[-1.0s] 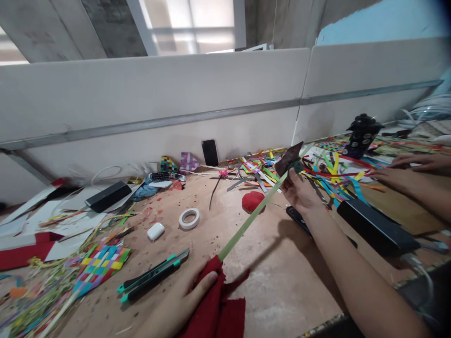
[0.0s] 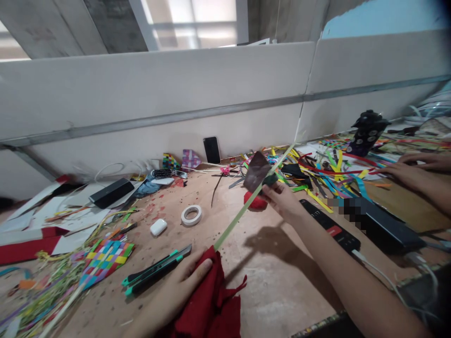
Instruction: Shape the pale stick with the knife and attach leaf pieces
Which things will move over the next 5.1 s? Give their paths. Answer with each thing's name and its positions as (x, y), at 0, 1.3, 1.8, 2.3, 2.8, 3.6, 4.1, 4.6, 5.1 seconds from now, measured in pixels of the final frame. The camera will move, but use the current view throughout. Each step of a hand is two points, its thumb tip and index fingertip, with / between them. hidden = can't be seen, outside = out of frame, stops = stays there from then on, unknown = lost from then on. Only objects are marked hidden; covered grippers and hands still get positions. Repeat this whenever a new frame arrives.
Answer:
brown and green sandpaper piece: (258, 173) (274, 165) (229, 205) (238, 204) (264, 171) (226, 211) (261, 174) (222, 213) (262, 175)
right hand: (262, 188)/(262, 188) (275, 178)/(275, 180) (234, 220)/(234, 215) (235, 213)/(237, 212) (266, 182)/(265, 182) (225, 228)/(224, 222) (264, 182)/(262, 182) (226, 226)/(225, 221) (260, 186)/(257, 186)

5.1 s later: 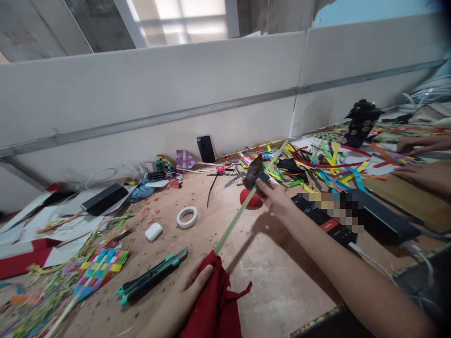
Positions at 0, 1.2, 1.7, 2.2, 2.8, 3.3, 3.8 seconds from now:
pale green bamboo stick: (249, 197) hidden hidden (242, 196) (249, 197) (242, 191) (244, 195)
red cloth: (213, 302) hidden hidden (217, 292) (214, 313) (214, 311) (216, 308)
brown and green sandpaper piece: (254, 173) (212, 218) (215, 214) (226, 204) (250, 175) (216, 218) (249, 183)
right hand: (253, 185)/(251, 185) (215, 233)/(219, 226) (224, 218)/(222, 217) (227, 218)/(225, 216) (255, 182)/(257, 184) (220, 230)/(220, 228) (252, 186)/(253, 189)

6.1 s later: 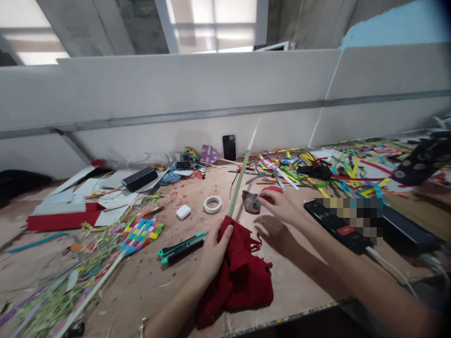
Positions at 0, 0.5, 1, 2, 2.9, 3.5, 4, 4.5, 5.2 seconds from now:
pale green bamboo stick: (243, 169) (252, 172) (253, 167) (264, 169) (289, 198) (277, 195) (256, 178) (255, 172) (271, 184)
red cloth: (238, 272) (242, 264) (242, 272) (241, 270) (238, 271) (234, 269) (234, 267) (235, 266) (238, 269)
brown and green sandpaper piece: (252, 202) (252, 202) (252, 202) (252, 202) (252, 202) (252, 202) (252, 202) (258, 188) (284, 161)
black sandpaper piece: (316, 170) (316, 170) (301, 178) (258, 202) (337, 172) (325, 171) (348, 174) stops
left hand: (231, 224)/(230, 218) (234, 230)/(232, 224) (235, 230)/(234, 222) (232, 234)/(231, 230) (239, 242)/(233, 249) (233, 239)/(232, 236) (229, 226)/(227, 219) (229, 226)/(227, 220) (235, 233)/(232, 234)
right hand: (261, 199)/(259, 200) (309, 170)/(313, 173) unknown

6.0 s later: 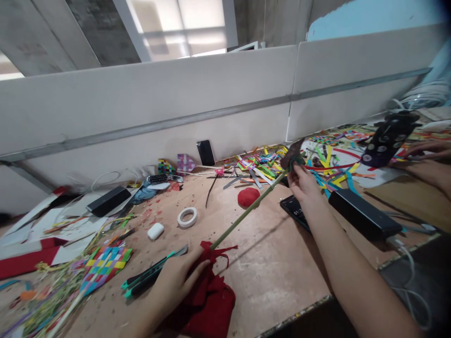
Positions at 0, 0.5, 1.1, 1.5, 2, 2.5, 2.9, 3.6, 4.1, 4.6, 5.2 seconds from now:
pale green bamboo stick: (256, 203) (243, 190) (242, 185) (241, 187) (246, 195) (232, 194) (244, 195) (233, 189) (242, 195) (237, 195) (230, 197)
red cloth: (209, 296) (211, 297) (212, 296) (212, 299) (215, 303) (206, 301) (210, 304) (209, 304) (215, 308) (215, 304) (214, 311)
brown and green sandpaper piece: (292, 156) (242, 177) (231, 185) (225, 192) (246, 174) (209, 214) (243, 174) (212, 214) (241, 178) (226, 194) (205, 223)
left hand: (209, 261)/(206, 267) (207, 254)/(207, 251) (206, 256)/(205, 257) (206, 257)/(207, 254) (210, 262)/(211, 255) (207, 251)/(212, 242) (210, 256)/(217, 254) (209, 248)/(216, 246) (211, 258)/(214, 250) (210, 257)/(212, 258) (209, 255)/(213, 247)
right hand: (290, 165)/(293, 165) (248, 183)/(249, 181) (236, 194)/(236, 191) (232, 201)/(232, 198) (251, 181)/(252, 179) (213, 223)/(214, 218) (249, 183)/(249, 181) (219, 215)/(221, 213) (242, 190)/(243, 189) (231, 200)/(231, 199) (207, 231)/(210, 232)

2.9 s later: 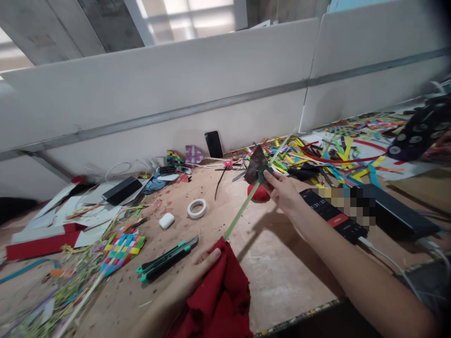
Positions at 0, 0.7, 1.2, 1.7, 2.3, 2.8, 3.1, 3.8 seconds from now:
pale green bamboo stick: (256, 187) (244, 180) (253, 187) (248, 187) (241, 189) (253, 192) (250, 191) (249, 184)
red cloth: (222, 293) (220, 293) (227, 296) (226, 293) (225, 298) (230, 302) (231, 300) (227, 292)
brown and green sandpaper piece: (256, 165) (223, 206) (253, 169) (237, 185) (215, 213) (254, 172) (244, 180) (238, 183)
right hand: (262, 174)/(261, 173) (230, 207)/(231, 205) (253, 182)/(254, 181) (242, 192)/(242, 191) (218, 222)/(220, 223) (258, 177)/(259, 178) (248, 186)/(249, 187) (239, 191)/(240, 193)

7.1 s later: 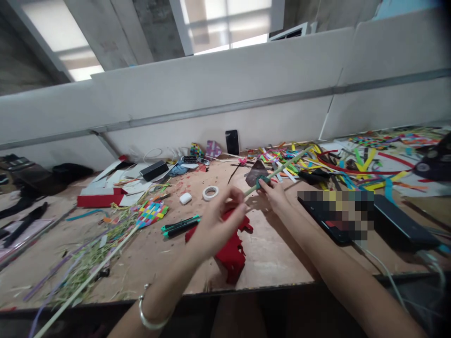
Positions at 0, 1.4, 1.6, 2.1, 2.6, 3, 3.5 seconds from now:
pale green bamboo stick: (275, 173) (272, 164) (271, 167) (269, 166) (276, 162) (277, 168) (268, 163)
red cloth: (229, 246) (232, 238) (232, 237) (232, 236) (234, 238) (234, 240) (230, 238)
brown and green sandpaper piece: hidden (250, 172) (252, 172) (252, 172) (259, 166) (280, 155) (248, 174)
left hand: (244, 208)/(243, 210) (228, 211)/(231, 208) (228, 210)/(231, 206) (229, 210)/(231, 209) (232, 209)/(236, 208) (235, 211)/(238, 208) (233, 209)/(238, 211)

